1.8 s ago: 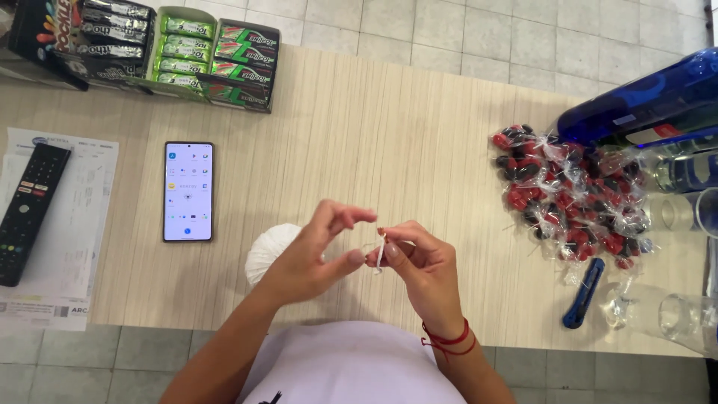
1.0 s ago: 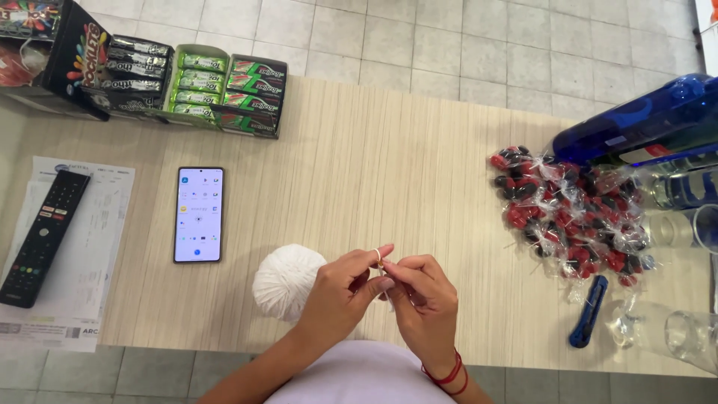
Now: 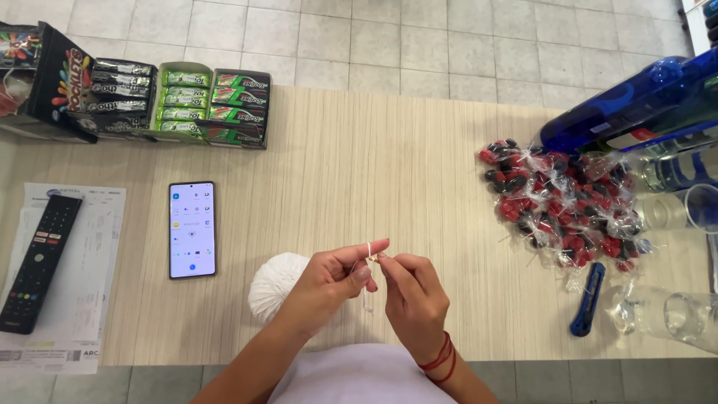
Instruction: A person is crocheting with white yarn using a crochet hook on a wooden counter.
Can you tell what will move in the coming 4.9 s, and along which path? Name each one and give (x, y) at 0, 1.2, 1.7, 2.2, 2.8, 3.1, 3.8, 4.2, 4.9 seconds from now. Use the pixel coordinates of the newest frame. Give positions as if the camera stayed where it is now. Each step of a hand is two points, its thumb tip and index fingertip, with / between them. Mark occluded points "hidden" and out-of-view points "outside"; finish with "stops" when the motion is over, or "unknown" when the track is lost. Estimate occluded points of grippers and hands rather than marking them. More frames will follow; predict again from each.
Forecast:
gold crochet hook: (392, 263) (432, 264) (432, 265) (404, 272) (394, 263) (388, 264) (414, 262) (427, 257) (403, 267)
left hand: (370, 268)/(385, 243) (362, 268)/(375, 276) (354, 277)/(378, 283) (371, 273)/(381, 275) (376, 251)/(375, 256) (353, 251)/(380, 233) (373, 267)/(384, 255) (368, 266)/(382, 257) (367, 266)/(382, 274)
right hand: (389, 263)/(382, 257) (415, 260)/(393, 264) (418, 265)/(392, 274) (398, 266)/(385, 266) (389, 268)/(380, 257) (386, 264)/(381, 256) (395, 251)/(390, 249) (414, 252)/(396, 251) (397, 262)/(386, 264)

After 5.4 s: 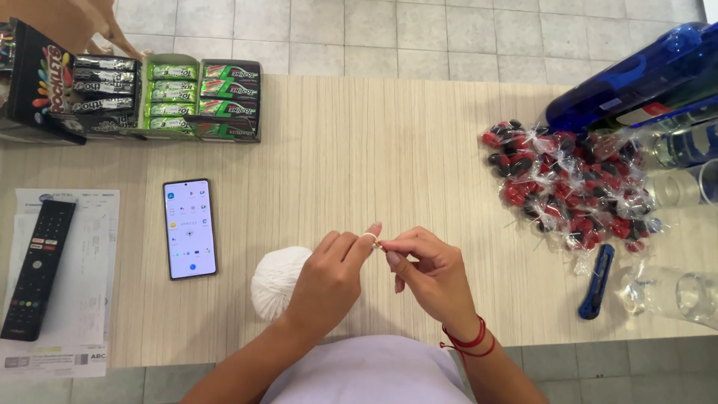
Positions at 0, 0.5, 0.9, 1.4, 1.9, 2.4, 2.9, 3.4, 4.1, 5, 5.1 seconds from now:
gold crochet hook: (388, 250) (383, 245) (395, 241) (423, 245) (427, 238) (391, 256) (388, 251) (389, 241) (425, 248) (419, 251) (409, 257)
left hand: (363, 244)/(376, 237) (367, 240)/(376, 229) (370, 258)/(385, 238) (367, 264)/(384, 245) (363, 265)/(389, 263) (371, 266)/(386, 253) (363, 241)/(379, 223) (374, 246)/(385, 231) (361, 260)/(385, 249) (355, 262)/(370, 282) (357, 263)/(369, 284)
right hand: (390, 255)/(380, 245) (384, 246)/(376, 235) (393, 237)/(387, 234) (408, 239)/(388, 238) (412, 235)/(395, 253) (393, 260)/(379, 251) (385, 253)/(378, 243) (386, 243)/(383, 234) (414, 239)/(392, 241) (403, 249)/(394, 265) (399, 253)/(392, 267)

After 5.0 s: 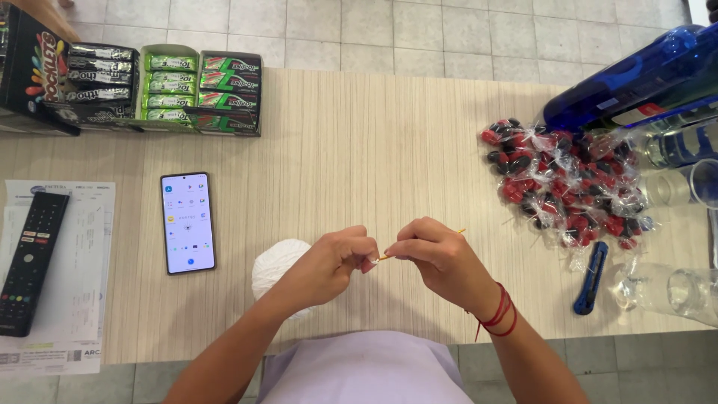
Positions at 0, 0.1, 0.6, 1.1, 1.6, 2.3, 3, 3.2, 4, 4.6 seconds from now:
gold crochet hook: (420, 245) (410, 251) (390, 248) (386, 239) (386, 245) (399, 243) (425, 238) (428, 234) (394, 245) (405, 246)
left hand: (355, 256)/(371, 276) (356, 257)/(369, 278) (368, 253)/(378, 257) (376, 241)/(377, 232) (377, 240)/(377, 221) (374, 235)/(379, 232) (362, 239)/(374, 247) (358, 245)/(373, 254) (368, 250)/(372, 258) (329, 282)/(367, 272)
right hand: (403, 243)/(395, 258) (399, 247)/(392, 261) (389, 253)/(380, 242) (385, 244)/(378, 233) (386, 242)/(378, 229) (387, 234)/(383, 226) (409, 233)/(388, 232) (409, 232)/(393, 242) (387, 247)/(377, 239) (407, 250)/(396, 242)

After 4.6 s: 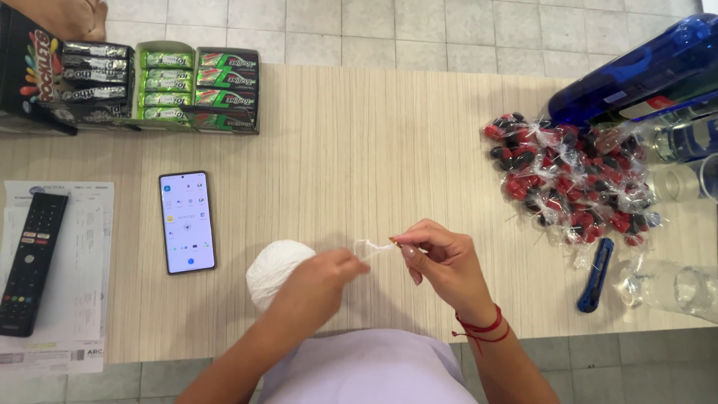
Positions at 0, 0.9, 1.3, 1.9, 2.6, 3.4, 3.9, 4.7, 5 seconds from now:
white yarn ball: (278, 274) (212, 237) (206, 235) (302, 196) (269, 274) stops
gold crochet hook: (404, 246) (497, 234) (490, 222) (472, 224) (421, 245) (412, 240) (410, 242) (445, 251) (462, 251)
left hand: (328, 282)/(366, 270) (337, 256)/(353, 270) (244, 271)/(209, 212) (310, 217)/(283, 167) (391, 262)/(376, 247) (402, 251)/(413, 214) (397, 237)/(406, 210) (398, 252)/(409, 218) (396, 252)/(404, 231)
right hand: (406, 249)/(395, 242) (498, 241)/(495, 228) (495, 231)/(486, 222) (475, 234)/(472, 225) (425, 252)/(415, 247) (415, 247)/(406, 238) (412, 244)/(403, 234) (429, 237)/(422, 236) (442, 244)/(425, 235)

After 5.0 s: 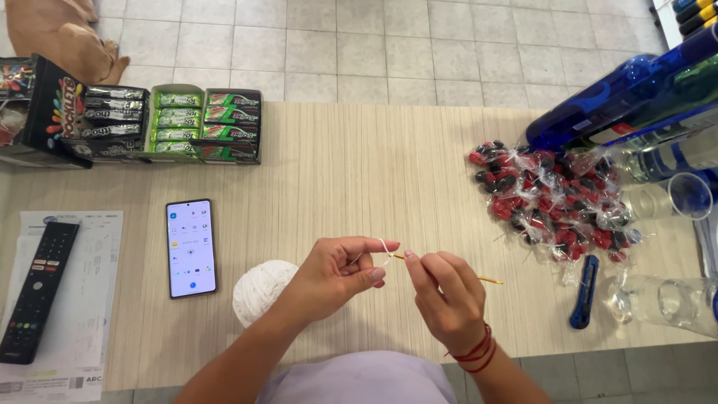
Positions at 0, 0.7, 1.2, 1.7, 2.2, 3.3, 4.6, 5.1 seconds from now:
gold crochet hook: (444, 268) (448, 256) (443, 260) (404, 261) (400, 262) (405, 254) (404, 256) (399, 252)
left hand: (384, 272)/(393, 253) (376, 265)/(386, 268) (375, 270)/(385, 281) (384, 271)/(391, 252) (381, 266)/(396, 239) (383, 272)/(394, 254) (382, 270)/(392, 257) (376, 259)/(397, 233)
right hand: (425, 262)/(410, 254) (437, 250)/(411, 260) (427, 258)/(407, 272) (406, 266)/(393, 255) (401, 264)/(389, 253) (404, 249)/(402, 245) (404, 259)/(392, 249) (398, 253)/(389, 249)

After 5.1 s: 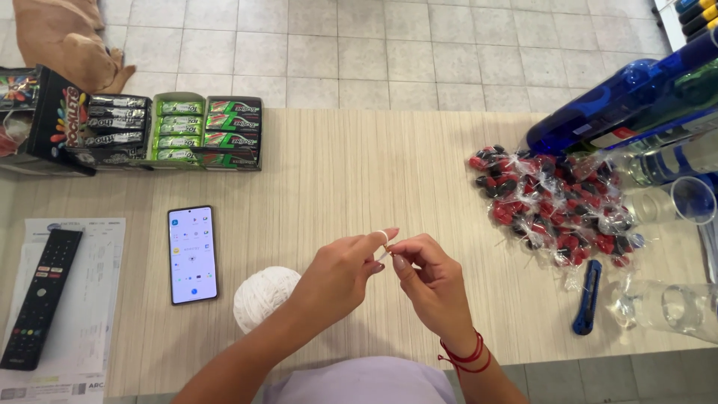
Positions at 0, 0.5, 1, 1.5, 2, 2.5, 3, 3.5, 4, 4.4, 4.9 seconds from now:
gold crochet hook: (398, 257) (406, 252) (431, 254) (438, 250) (402, 258) (405, 249) (410, 249) (449, 252) (411, 259) (401, 253) (398, 248)
left hand: (376, 264)/(396, 237) (385, 266)/(399, 234) (379, 277)/(394, 253) (368, 278)/(387, 265) (384, 274)/(388, 264) (358, 251)/(397, 220) (387, 283)/(406, 237) (375, 279)/(394, 249) (372, 285)/(390, 259) (372, 271)/(393, 242) (365, 235)/(391, 215)
right hand: (397, 258)/(388, 254) (399, 247)/(395, 245) (416, 241)/(405, 243) (418, 246)/(406, 256) (400, 260)/(389, 251) (403, 248)/(395, 250) (407, 246)/(405, 243) (433, 244)/(411, 246) (405, 252)/(389, 251) (400, 255)/(390, 248) (399, 246)/(390, 245)

